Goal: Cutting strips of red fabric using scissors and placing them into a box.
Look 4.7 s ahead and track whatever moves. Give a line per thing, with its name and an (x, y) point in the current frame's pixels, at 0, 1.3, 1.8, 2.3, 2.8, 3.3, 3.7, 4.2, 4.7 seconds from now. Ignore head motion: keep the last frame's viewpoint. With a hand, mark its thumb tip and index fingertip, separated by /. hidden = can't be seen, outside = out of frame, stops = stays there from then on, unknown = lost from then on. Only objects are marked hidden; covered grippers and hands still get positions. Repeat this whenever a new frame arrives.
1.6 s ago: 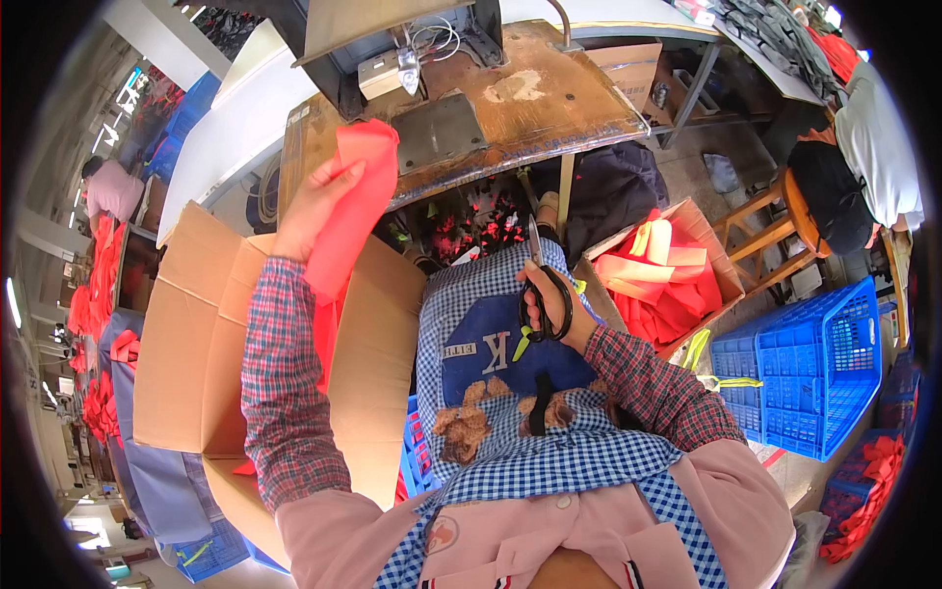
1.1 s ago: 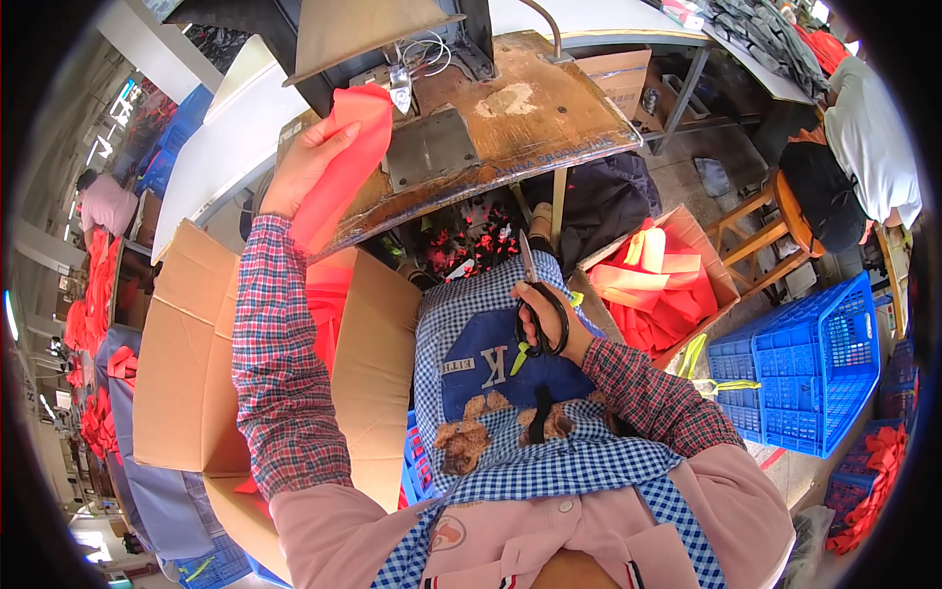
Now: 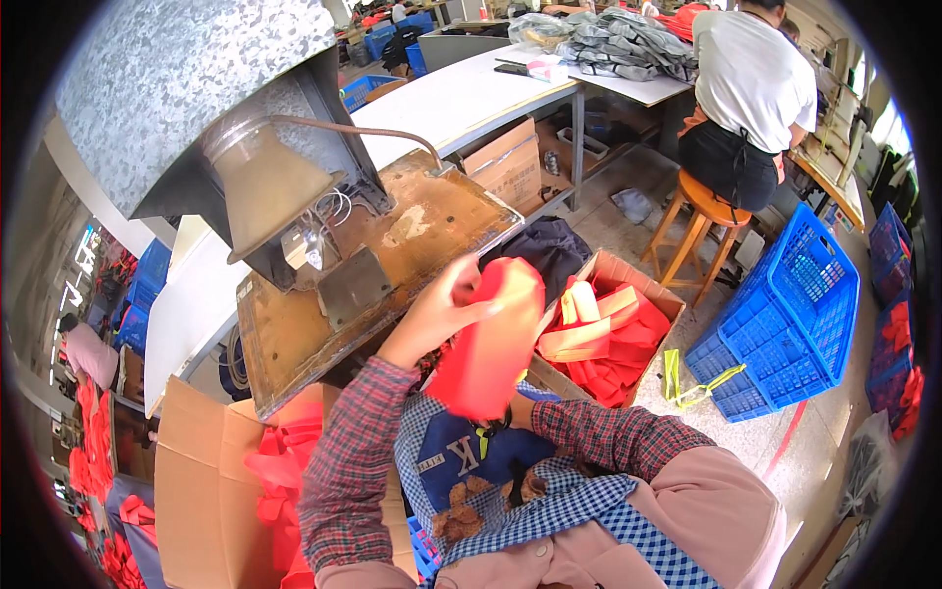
black-handled scissors: (497, 418) (484, 373) (488, 377) (474, 397) (445, 419) stops
red fabric strip: hidden hidden hidden (258, 464) (377, 440) (415, 445) (398, 454) (410, 455) (406, 455)
left hand: (491, 289)/(486, 275) (256, 483)/(260, 483) (323, 534)/(315, 541) (207, 473)/(208, 461) (341, 434)/(325, 418) (401, 458)/(397, 426) (376, 427)/(378, 416) (389, 431)/(390, 421) (389, 431)/(390, 423)
right hand: (468, 390)/(464, 401) (469, 374)/(468, 384) (472, 372)/(471, 382) (454, 402)/(458, 403) (428, 439)/(416, 432) (434, 418)/(429, 439) (431, 429)/(436, 410) (423, 436)/(425, 422) (433, 434)/(432, 430)

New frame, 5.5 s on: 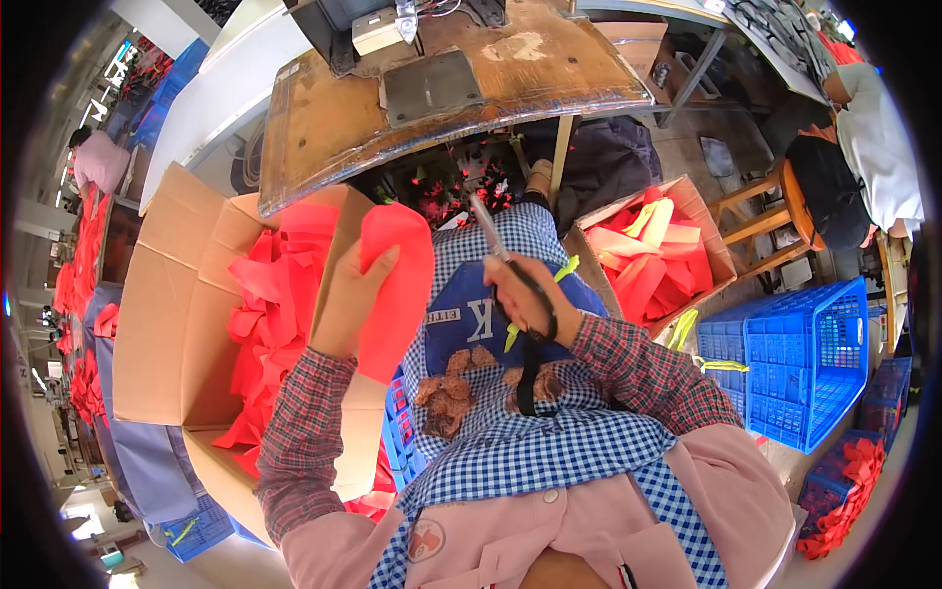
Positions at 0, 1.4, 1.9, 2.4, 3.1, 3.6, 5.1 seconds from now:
black-handled scissors: (509, 272) (540, 253) (542, 257) (626, 257) (649, 267) (670, 243) (642, 230)
red fabric strip: (395, 286) (368, 118) (659, 221) hidden hidden hidden hidden
left hand: (397, 247)/(405, 238) (387, 86)/(390, 78) (638, 173)/(630, 140) (367, 412)/(394, 403) (325, 554)/(355, 540) (366, 574)/(375, 566) (154, 319)/(140, 295)
right hand: (491, 261)/(490, 286) (527, 232)/(516, 251) (534, 228)/(520, 246) (621, 248)/(626, 250) (639, 253)/(640, 262) (660, 227)/(663, 237) (627, 223)/(627, 228)

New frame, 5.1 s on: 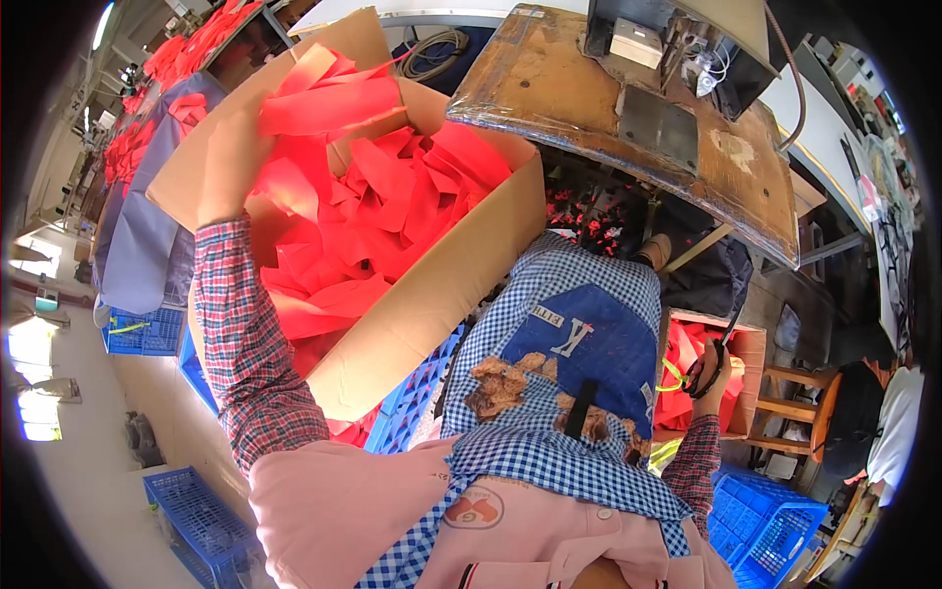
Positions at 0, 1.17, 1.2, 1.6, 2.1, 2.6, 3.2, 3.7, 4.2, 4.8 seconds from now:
black-handled scissors: (717, 353) (691, 314) (689, 313) (678, 301) (640, 303) (631, 300) (624, 300) (625, 294) (628, 299) (622, 306)
red fabric strip: (327, 106) (540, 212) (555, 244) (630, 244) (597, 250) (583, 258) (582, 271) (583, 273) (578, 279) (567, 284)
left hand: (266, 128)/(269, 95) (507, 198)/(531, 190) (525, 211)/(549, 205) (617, 225)/(609, 153) (601, 228)/(602, 213) (591, 243)/(591, 222) (591, 257)/(591, 235) (592, 261)/(595, 239) (587, 269)/(594, 250) (582, 273)/(585, 258)
right hand: (711, 340)/(707, 343) (664, 303)/(685, 279) (655, 300)/(684, 270) (655, 292)/(661, 266) (616, 298)/(624, 273) (615, 292)/(623, 279) (607, 289)/(615, 286) (608, 288)/(614, 285) (613, 295)/(613, 295) (607, 301)/(606, 303)

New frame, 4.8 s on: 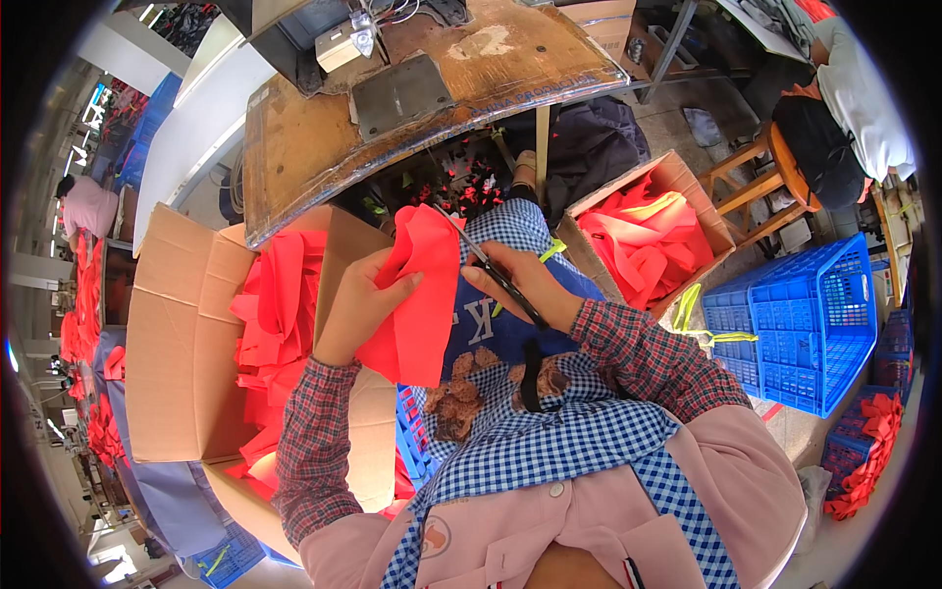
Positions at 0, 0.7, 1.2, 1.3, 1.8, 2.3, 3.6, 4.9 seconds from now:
black-handled scissors: (489, 265) (515, 243) (521, 248) (522, 247) (519, 249) (519, 251) (462, 303) (473, 266)
red fabric strip: (419, 294) (356, 223) (319, 131) (320, 129) (326, 135) (624, 172) hidden hidden
left hand: (421, 278)/(420, 260) (355, 203)/(361, 188) (316, 101)/(321, 86) (318, 100)/(325, 84) (326, 114)/(333, 100) (574, 140)/(576, 88) (389, 272)/(415, 276) (423, 259)/(415, 245)
right hand: (469, 274)/(475, 274) (497, 232)/(491, 254) (508, 229)/(499, 250) (508, 230)/(499, 250) (505, 232)/(497, 251) (503, 233)/(497, 249) (449, 331)/(428, 277) (452, 289)/(465, 255)

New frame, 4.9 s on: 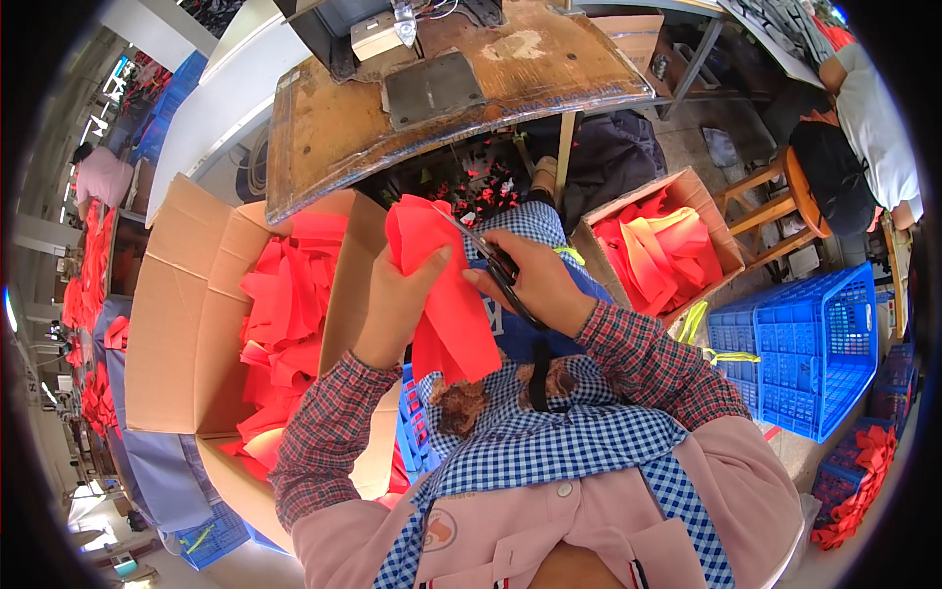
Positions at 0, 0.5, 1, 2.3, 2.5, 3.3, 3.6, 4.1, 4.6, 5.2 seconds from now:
black-handled scissors: (493, 261) (499, 263) (496, 264) (511, 274) (518, 270) (542, 253) (542, 255) (538, 254) (544, 256) (537, 251)
red fabric strip: (445, 289) (444, 289) (445, 293) (451, 300) (442, 291) (359, 108) (358, 114) (376, 140) hidden hidden
left hand: (445, 249)/(437, 235) (447, 253)/(440, 238) (449, 254)/(444, 238) (466, 268)/(462, 259) (455, 259)/(455, 249) (372, 59)/(374, 58) (376, 61)/(378, 59) (398, 91)/(399, 86) (620, 125)/(619, 115) unknown
right hand: (470, 281)/(485, 250) (477, 281)/(488, 258) (473, 286)/(484, 259) (487, 280)/(497, 284) (495, 270)/(501, 281) (528, 238)/(519, 257) (527, 241)/(518, 258) (523, 242)/(516, 258) (525, 247)/(523, 264) (518, 243)/(523, 264)

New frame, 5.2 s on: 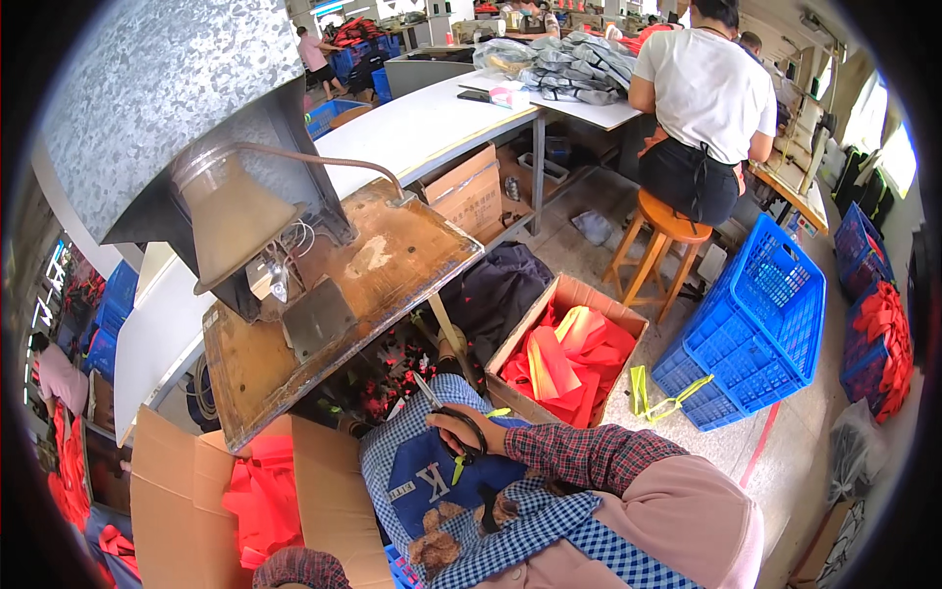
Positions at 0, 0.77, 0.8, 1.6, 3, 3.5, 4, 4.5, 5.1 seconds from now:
black-handled scissors: (449, 418) (466, 407) (466, 407) (446, 422) (438, 448) (429, 450) (429, 448) (451, 427) (460, 423)
red fabric strip: hidden hidden hidden hidden (397, 482) (400, 487) (408, 492) (384, 484) (272, 374)
right hand: (430, 419)/(442, 432) (438, 412)/(447, 424) (444, 406)/(452, 417) (427, 426)/(430, 429) (416, 469)/(412, 437) (414, 472)/(418, 452) (421, 469)/(431, 453) (429, 435)/(444, 435) (440, 416)/(444, 433)

